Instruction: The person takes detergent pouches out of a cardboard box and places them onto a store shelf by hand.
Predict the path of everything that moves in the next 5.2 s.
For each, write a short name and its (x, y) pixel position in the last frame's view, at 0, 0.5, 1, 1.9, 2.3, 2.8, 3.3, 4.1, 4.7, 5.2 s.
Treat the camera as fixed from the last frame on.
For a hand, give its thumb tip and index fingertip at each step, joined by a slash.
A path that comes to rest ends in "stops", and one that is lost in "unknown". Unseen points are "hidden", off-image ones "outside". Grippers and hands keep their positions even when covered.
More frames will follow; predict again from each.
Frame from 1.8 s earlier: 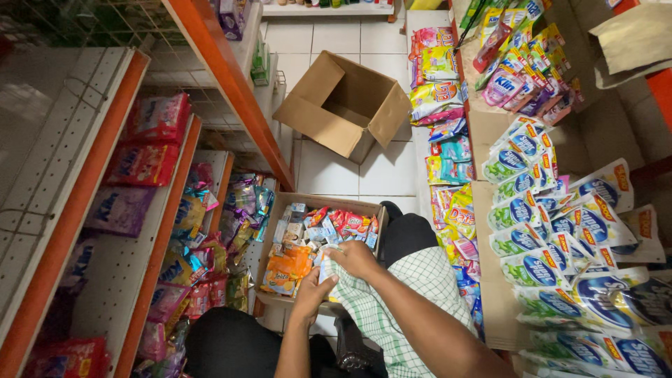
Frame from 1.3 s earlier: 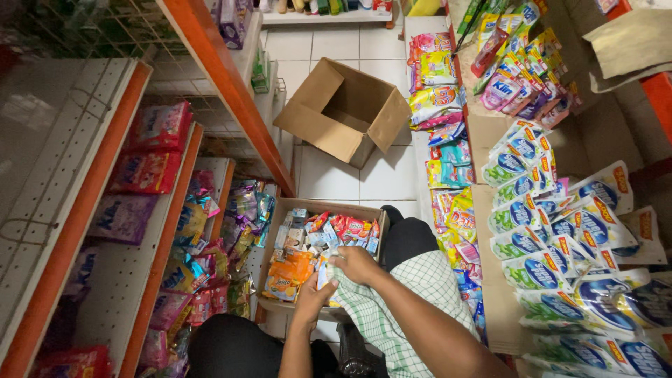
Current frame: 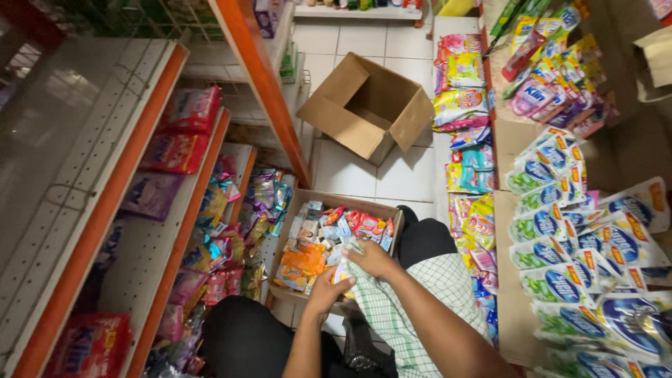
green and white checked cloth: (415, 310) (413, 319) (414, 321) (414, 320) (417, 321) (418, 323) (421, 327) (417, 315) stops
left hand: (352, 281)/(351, 271) (339, 276)/(336, 264) (343, 276)/(340, 269) (329, 266)/(336, 263) (347, 277)/(350, 275) (354, 281)/(356, 279) (356, 287)/(356, 282) (355, 277)/(350, 274) (358, 282)/(353, 273) (345, 271)/(341, 263)
right hand: (346, 253)/(351, 252) (347, 248)/(352, 247) (344, 254)/(346, 249) (342, 261)/(353, 267) (345, 258)/(350, 258) (346, 255)/(354, 259) (346, 253)/(351, 259) (348, 256)/(347, 253) (352, 255)/(352, 255) (347, 261)/(346, 256)

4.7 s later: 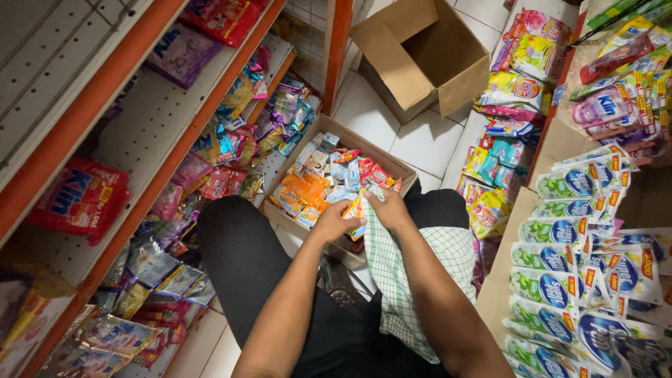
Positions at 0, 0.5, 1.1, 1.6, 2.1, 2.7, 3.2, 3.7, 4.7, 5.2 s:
orange Jelita soap packet: (357, 211) (349, 200) (347, 199) (353, 198) (350, 202) (349, 205) (348, 210) (356, 205) (301, 208) (323, 211)
left hand: (363, 222)/(361, 212) (357, 207)/(353, 198) (345, 199)/(343, 192) (350, 203)/(348, 196) (349, 204)/(348, 200) (356, 216)/(355, 209) (356, 221)/(356, 211) (342, 202)/(342, 193) (283, 196)/(312, 184) (320, 197)/(329, 192)
right hand: (367, 194)/(366, 194) (361, 198)/(361, 193) (361, 204)/(362, 200) (373, 187)/(369, 191) (362, 198)/(363, 205) (359, 199)/(365, 204) (357, 202)/(366, 206) (404, 177)/(389, 184) (304, 235)/(320, 207) (327, 219)/(328, 212)

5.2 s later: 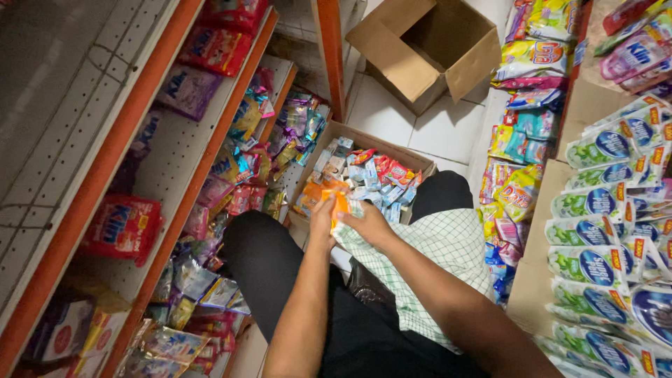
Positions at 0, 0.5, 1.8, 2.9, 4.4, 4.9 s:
orange Jelita soap packet: (337, 207) (335, 209) (322, 206) (287, 252) hidden outside
green and white checked cloth: (422, 262) (428, 261) (407, 265) stops
left hand: (332, 195)/(340, 188) (324, 197)/(334, 197) (294, 193)/(320, 178) (271, 259)/(277, 256) unknown
right hand: (340, 214)/(342, 207) (344, 217)/(343, 209) (366, 220)/(372, 216) (295, 234)/(297, 238) unknown

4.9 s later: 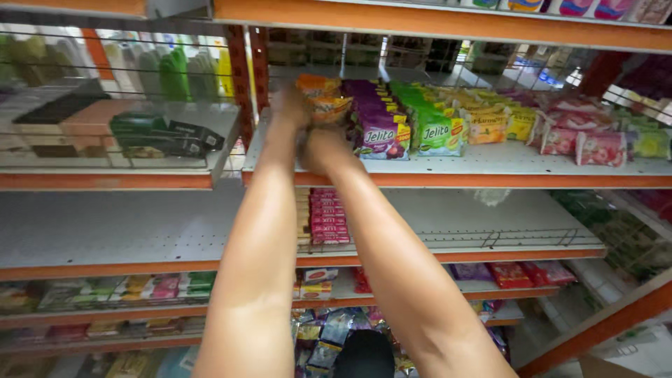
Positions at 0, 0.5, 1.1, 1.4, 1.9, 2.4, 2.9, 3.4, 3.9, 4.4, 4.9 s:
left hand: (309, 106)/(297, 100) (304, 105)/(294, 99) (306, 100)/(298, 99) (322, 113)/(309, 101) (321, 112)/(303, 113) (382, 206)/(384, 209) outside outside outside outside outside
right hand: (299, 143)/(306, 137) (302, 146)/(300, 122) (301, 144)/(318, 125) (300, 142)/(312, 126) (312, 170)/(310, 157) (434, 337)/(429, 334) outside outside outside outside outside

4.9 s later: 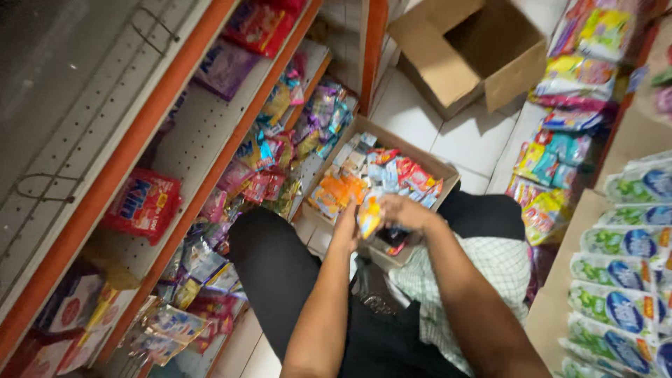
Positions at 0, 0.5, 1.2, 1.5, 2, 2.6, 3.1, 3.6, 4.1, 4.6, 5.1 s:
orange Jelita soap packet: (369, 215) (388, 219) (382, 229) (381, 225) (380, 218) (377, 209) (379, 209) (385, 212) (386, 217) (384, 204) (385, 200)
green and white checked cloth: (462, 286) (458, 287) (437, 261) (427, 258) (438, 273) (435, 271) (439, 271) (438, 272) (441, 274) (438, 276) (444, 279)
left hand: (353, 197)/(363, 200) (378, 201)/(377, 196) (374, 199)/(378, 193) (341, 190)/(378, 190) (385, 210)/(379, 195) (380, 209)/(381, 205) (382, 207)/(384, 202) (391, 214)/(389, 203) (393, 225)/(394, 214) (384, 211)/(382, 199) (381, 205)/(381, 198)
right hand: (381, 213)/(377, 212) (444, 232)/(446, 226) (433, 209)/(430, 195) (418, 203)/(422, 191) (385, 213)/(394, 201) (404, 204)/(402, 195) (403, 202)/(401, 195) (404, 201)/(403, 192) (401, 200)/(409, 184) (393, 206)/(399, 201) (388, 210)/(391, 210)

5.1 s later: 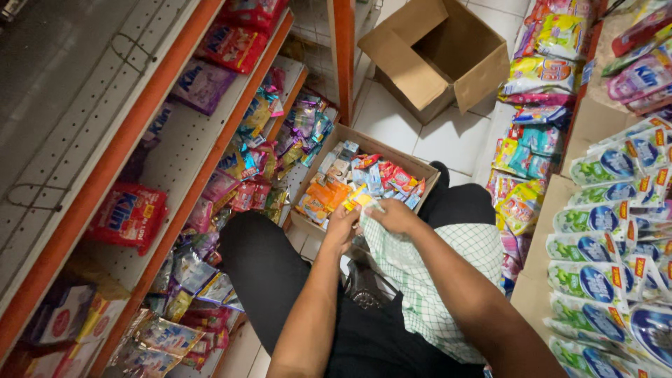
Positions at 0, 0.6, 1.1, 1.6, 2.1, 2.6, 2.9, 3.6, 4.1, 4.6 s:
orange Jelita soap packet: (359, 200) (352, 200) (353, 201) (355, 202) (362, 208) (362, 217) (363, 219) (363, 227) stops
left hand: (360, 207)/(360, 201) (352, 204)/(351, 198) (352, 204)/(352, 195) (354, 204)/(355, 198) (370, 216)/(370, 214) (370, 228)/(372, 214) (371, 231)/(372, 217) (372, 238)/(363, 228) (372, 239)/(364, 227) (366, 224)/(362, 225)
right hand: (367, 212)/(370, 212) (371, 209)/(373, 209) (373, 200)/(380, 207) (374, 198)/(381, 206) (376, 198)/(380, 198) (372, 200)/(378, 200) (373, 202)/(383, 210) (371, 218)/(378, 207) (380, 223)/(388, 218) (382, 215)/(382, 216)

